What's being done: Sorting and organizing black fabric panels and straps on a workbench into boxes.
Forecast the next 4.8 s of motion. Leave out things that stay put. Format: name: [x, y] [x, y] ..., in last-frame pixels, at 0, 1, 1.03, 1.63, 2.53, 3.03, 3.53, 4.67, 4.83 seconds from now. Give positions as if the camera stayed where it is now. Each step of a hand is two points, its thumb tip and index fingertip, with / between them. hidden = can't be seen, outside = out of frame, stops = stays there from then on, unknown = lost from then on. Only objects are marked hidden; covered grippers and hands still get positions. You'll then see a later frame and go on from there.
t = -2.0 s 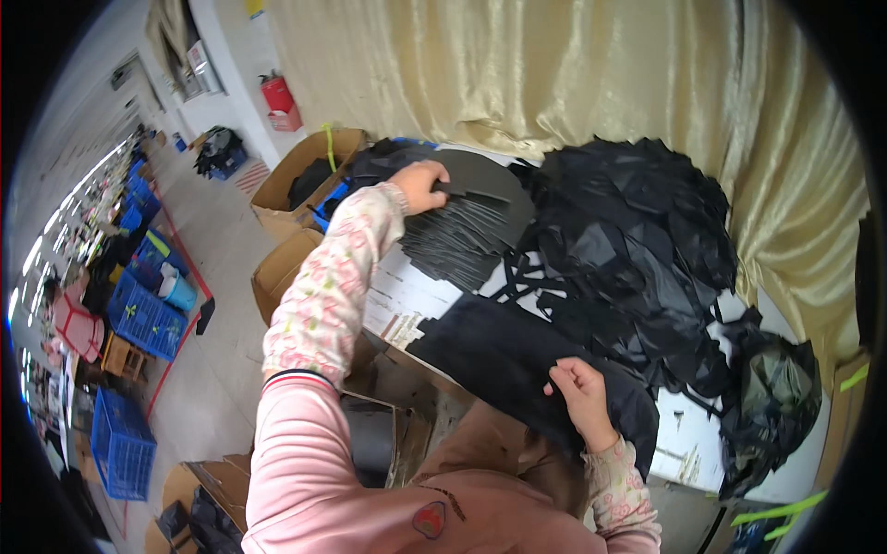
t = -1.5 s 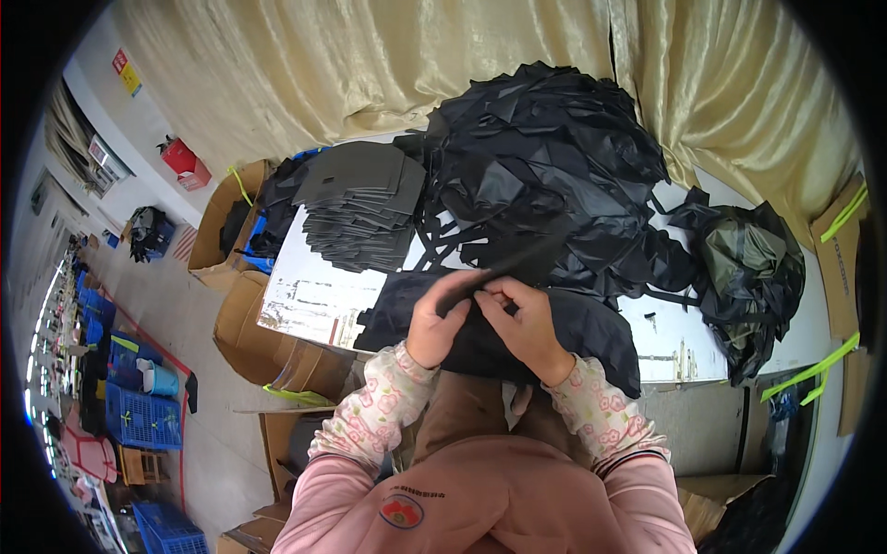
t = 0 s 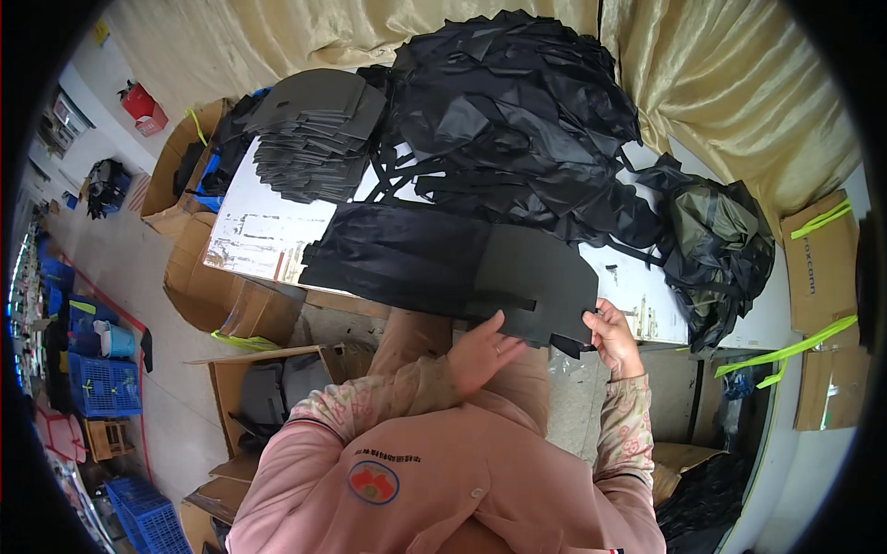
black fabric panel with strap: hidden hidden hidden hidden [541, 164] [566, 138] [541, 135] [477, 276] [481, 274]
left hand: [499, 316]/[516, 320] [507, 315]/[515, 306] [507, 315]/[515, 305] [507, 312]/[522, 314] [505, 263]/[512, 227] [527, 145]/[530, 133] [535, 200]/[509, 146] [343, 266]/[354, 259] [339, 255]/[350, 248]
right hand: [586, 314]/[584, 303] [577, 319]/[585, 304] [577, 318]/[586, 302] [581, 318]/[592, 302] [590, 133]/[590, 128] [617, 102]/[618, 83] [546, 93]/[556, 74] [589, 324]/[597, 319] [596, 318]/[608, 311]

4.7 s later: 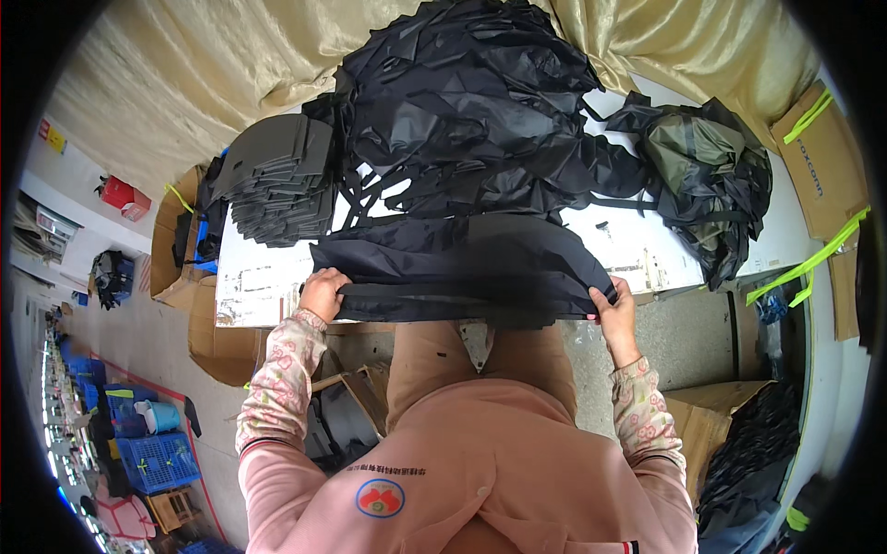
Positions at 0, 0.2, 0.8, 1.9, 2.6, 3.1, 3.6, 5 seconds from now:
dark grey foam panel: [263, 145] [263, 145] [263, 145] [266, 149] [423, 178] [458, 208] [470, 232] [519, 266]
black fabric panel with strap: [464, 273] [465, 271] [454, 268] [419, 272] stops
left hand: [340, 296]/[348, 287] [332, 287]/[340, 278] [340, 303]/[341, 291] [253, 199]/[245, 169] [388, 249]/[383, 211] [374, 265]/[405, 217] [272, 248]/[265, 225] [505, 304]/[511, 294]
right hand: [592, 291]/[600, 284] [598, 283]/[609, 272] [528, 344]/[518, 292] [397, 250]/[392, 246] [396, 239]/[398, 239] [439, 259]/[418, 221] [540, 259]/[535, 243] [573, 291]/[581, 271]

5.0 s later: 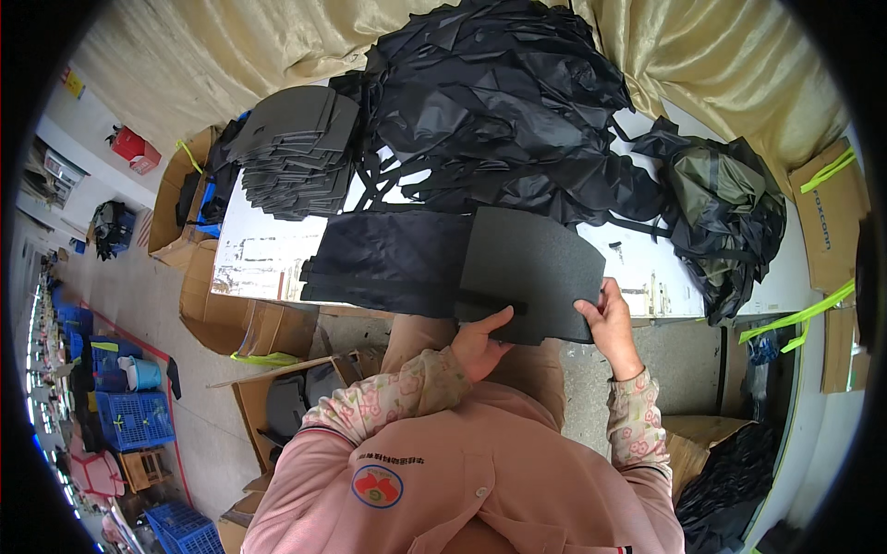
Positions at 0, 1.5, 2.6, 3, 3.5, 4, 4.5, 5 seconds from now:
black fabric panel with strap: hidden [485, 178] [474, 179] [470, 220] [434, 151] [337, 107] [298, 114] [438, 111]
left hand: [510, 310]/[517, 300] [506, 346]/[527, 303] [438, 187]/[416, 159] [423, 241]/[420, 232] [445, 223]/[410, 180] [419, 153]/[351, 133] [313, 144]/[261, 134] [265, 228]/[262, 203]
right hand: [578, 306]/[588, 287] [514, 145]/[519, 143] [447, 108]/[451, 102] [454, 185]/[434, 164] [406, 123]/[415, 110] [170, 34]/outside [190, 28]/outside [597, 78]/[580, 72]

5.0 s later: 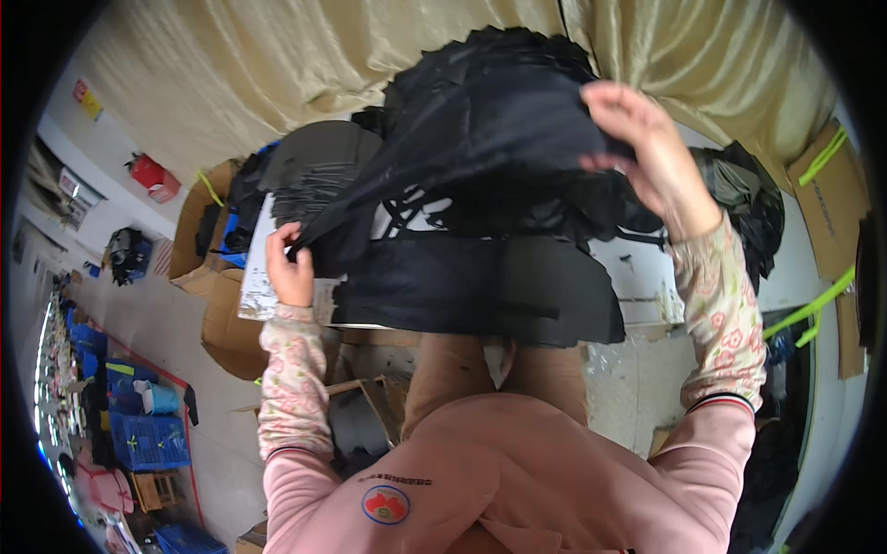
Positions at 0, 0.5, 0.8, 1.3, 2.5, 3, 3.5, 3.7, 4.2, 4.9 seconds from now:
dark grey foam panel: [308, 148] [308, 148] [308, 148] [308, 148] [308, 148] [308, 148] [308, 148] [308, 148] [307, 153] [432, 214]
black fabric panel with strap: [464, 145] [496, 292] [481, 292] [471, 293] [447, 288] stops
left hand: [304, 252]/[302, 228] [392, 316]/[404, 304] [397, 312]/[411, 301] [337, 292]/[349, 280] [298, 183]/[295, 173] [407, 367]/[398, 344] [363, 326]/[373, 328] [317, 220]/[308, 203] [297, 184]/[297, 163] [393, 283]/[392, 251]
right hand: [600, 110]/[585, 106] [617, 319]/[617, 312] [580, 335]/[584, 292] [556, 370]/[544, 316] [377, 353]/[359, 334] [426, 331]/[407, 311] [376, 323]/[354, 309] [382, 274]/[378, 275] [392, 255]/[390, 257] [409, 254]/[409, 221]

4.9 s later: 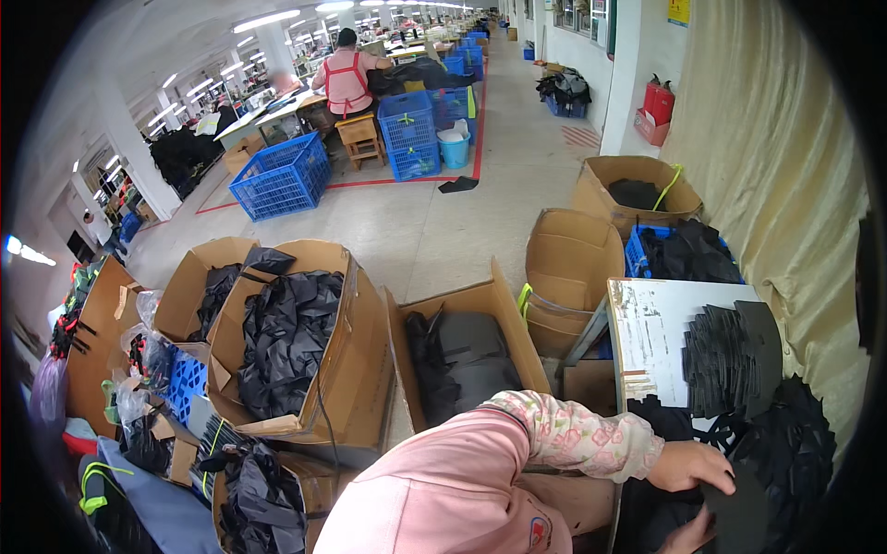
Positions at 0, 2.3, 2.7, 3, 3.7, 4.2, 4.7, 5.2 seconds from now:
dark grey foam panel: [741, 510] outside outside outside outside stops
black fabric panel with strap: hidden hidden hidden hidden hidden hidden [734, 553] [753, 510]
left hand: [697, 489]/[727, 494] outside outside outside outside outside outside/[707, 550] [743, 494]/[761, 479]
right hand: [710, 490]/[727, 475] outside outside outside outside outside unknown

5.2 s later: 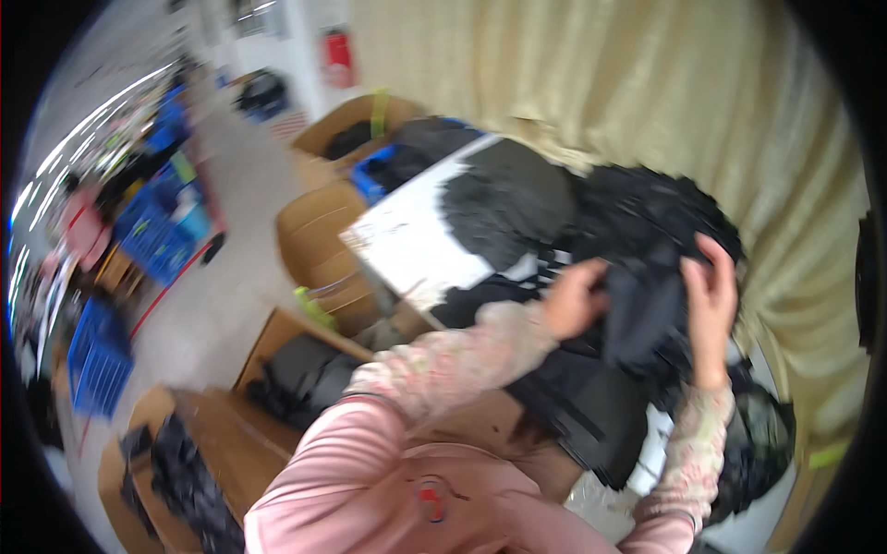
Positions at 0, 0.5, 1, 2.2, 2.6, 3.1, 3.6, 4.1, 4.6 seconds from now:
dark grey foam panel: [524, 173] [524, 173] [524, 173] [524, 173] [524, 173] [524, 173] [551, 176] [626, 257] [614, 225]
black fabric panel with strap: [644, 305] [618, 317] [647, 302] [550, 381] [545, 372] stops
left hand: [617, 302]/[623, 278] [635, 294]/[641, 275] [600, 303]/[609, 284] [476, 324]/[489, 323] [463, 285]/[475, 286] [553, 245]/[577, 219] [506, 190]/[524, 173] [574, 273]/[586, 246] [565, 253]/[575, 223]
right hand: [690, 273]/[707, 241] [614, 370]/[679, 277] [756, 330]/[754, 301] [595, 475]/[619, 443] [576, 475]/[601, 433] [565, 319]/[564, 303] [583, 316]/[576, 319] [597, 309]/[601, 310] [627, 295]/[626, 294]

